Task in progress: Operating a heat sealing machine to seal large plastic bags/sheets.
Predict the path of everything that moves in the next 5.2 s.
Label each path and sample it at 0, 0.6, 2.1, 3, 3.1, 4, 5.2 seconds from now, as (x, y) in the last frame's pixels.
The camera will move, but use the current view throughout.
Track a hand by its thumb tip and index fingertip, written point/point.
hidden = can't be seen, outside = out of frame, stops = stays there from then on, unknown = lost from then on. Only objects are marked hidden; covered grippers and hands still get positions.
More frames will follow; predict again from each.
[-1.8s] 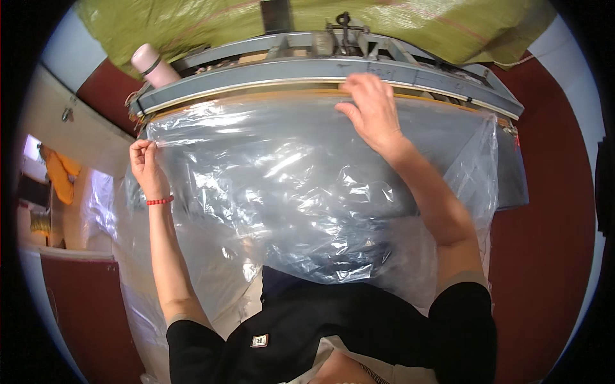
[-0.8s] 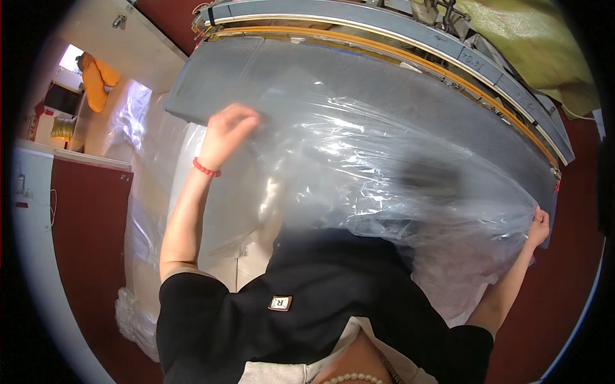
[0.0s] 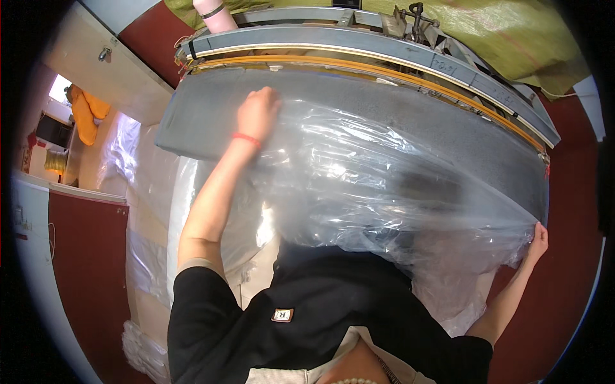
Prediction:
large clear plastic bag: (375, 187) (378, 169) (415, 216) hidden hidden hidden hidden
large clear plastic sheet: hidden hidden hidden (228, 224) (222, 221) (215, 230) (297, 230)
left hand: (278, 102)/(276, 100) (235, 60)/(236, 65) (332, 223)/(337, 213) (249, 186)/(249, 179) (225, 184)/(221, 177) (275, 230)/(276, 229) (308, 231)/(302, 219)
right hand: (540, 224)/(537, 225) (527, 146)/(527, 149) (501, 308)/(501, 307) (531, 306)/(531, 300) (536, 282)/(536, 276) (324, 208)/(306, 187) (544, 235)/(544, 231)

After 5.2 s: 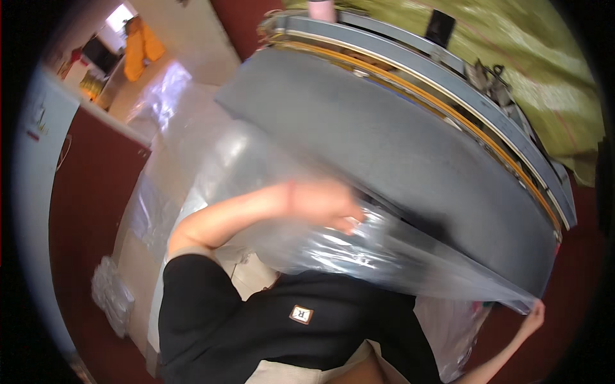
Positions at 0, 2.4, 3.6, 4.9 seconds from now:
large clear plastic sheet: (327, 230) (356, 174) (268, 187) (461, 241)
left hand: (352, 233)/(350, 220) (201, 98)/(198, 89) (175, 177)/(179, 180) (413, 121)/(407, 124)
right hand: (537, 303)/(537, 300) (524, 227)/(534, 221) (473, 150)/(469, 140) (575, 271)/(572, 273)

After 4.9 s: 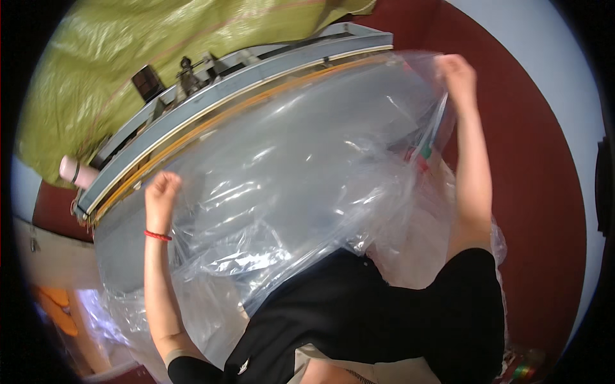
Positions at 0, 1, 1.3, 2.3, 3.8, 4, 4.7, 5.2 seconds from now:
large clear plastic sheet: (293, 197) (303, 176) (297, 178) (239, 230) (219, 246) (248, 236) (253, 185) (257, 183)
left hand: (177, 178)/(177, 184) (154, 190)/(157, 195) (146, 195)/(149, 197) (179, 258)/(182, 254) (124, 237)/(121, 238) (127, 233)/(123, 230) (95, 220)/(99, 222) (100, 209)/(102, 215)
right hand: (440, 59)/(440, 64) (404, 111)/(415, 102) (396, 117)/(406, 106) (423, 88)/(424, 87) (437, 83)/(440, 86) (459, 89)/(457, 94) (409, 64)/(412, 68) (388, 60)/(391, 62)

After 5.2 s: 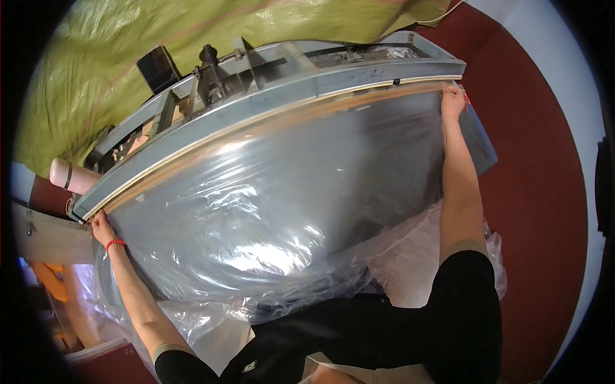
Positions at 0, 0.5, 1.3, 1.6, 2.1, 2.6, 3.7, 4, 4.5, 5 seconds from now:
large clear plastic sheet: (283, 216) (271, 224) (213, 306) (235, 289) (254, 287) (323, 239) (362, 232) (364, 233) (330, 241) (245, 281)
left hand: (99, 209)/(101, 215) (96, 219)/(98, 217) (133, 304)/(127, 300) (164, 315)/(165, 314) (80, 288)/(77, 279) (101, 232)/(92, 238) (431, 188)/(427, 184) (432, 184)/(430, 180) (332, 323)/(339, 328) (78, 299)/(71, 297)
right hand: (444, 83)/(446, 87) (451, 80)/(446, 86) (171, 253)/(145, 232) (247, 189)/(253, 186) (496, 132)/(495, 133) (486, 134)/(490, 137) (479, 128)/(479, 130) (479, 128)/(479, 130) (478, 127)/(480, 128) (480, 124)/(483, 126)

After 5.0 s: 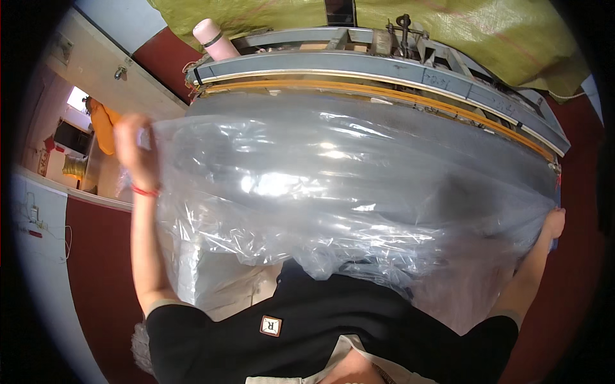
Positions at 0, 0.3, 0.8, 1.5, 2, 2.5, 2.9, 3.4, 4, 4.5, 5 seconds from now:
large clear plastic sheet: (336, 202) (346, 201) (351, 194) (390, 179) (382, 181) (349, 194) (323, 208) (323, 234) (386, 207) (391, 223) (407, 224)
left hand: (154, 127)/(147, 121) (265, 146)/(263, 121) (272, 106)/(267, 103) (227, 84)/(227, 92) (219, 89)/(222, 90) (225, 119)/(225, 117) (203, 150)/(204, 147) (161, 176)/(163, 174) (189, 120)/(183, 116) (452, 182)/(455, 183) (523, 223)/(523, 222)
right hand: (558, 207)/(559, 211) (557, 205)/(559, 210) (571, 223)/(567, 221) (544, 150)/(545, 156) (550, 156)/(547, 156) (558, 139)/(565, 133) (287, 131)/(291, 127) (559, 201)/(559, 202) (553, 208)/(555, 213) stops

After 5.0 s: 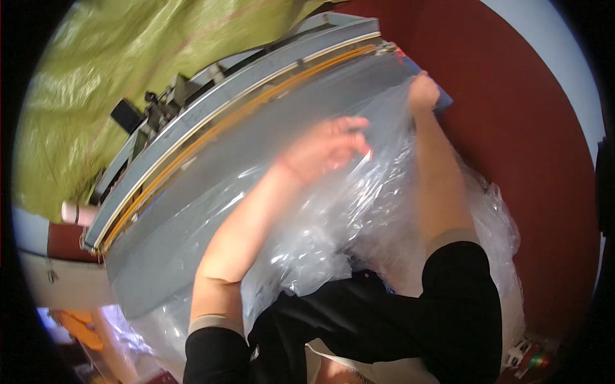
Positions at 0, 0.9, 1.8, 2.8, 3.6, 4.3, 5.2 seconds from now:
large clear plastic sheet: (307, 216) (273, 235) (283, 233) (253, 225) (242, 214) (205, 263) (218, 258)
left hand: (362, 136)/(370, 131) (189, 280)/(176, 263) (199, 278)/(179, 256) (123, 246)/(125, 246) (113, 232)/(118, 232) (142, 239)/(145, 242) (146, 263)/(124, 251)
right hand: (420, 78)/(422, 79) (419, 73)/(426, 75) (419, 74)/(426, 76) (397, 50)/(399, 56) (365, 51)/(369, 50) (246, 106)/(241, 91) (195, 146)/(195, 143)

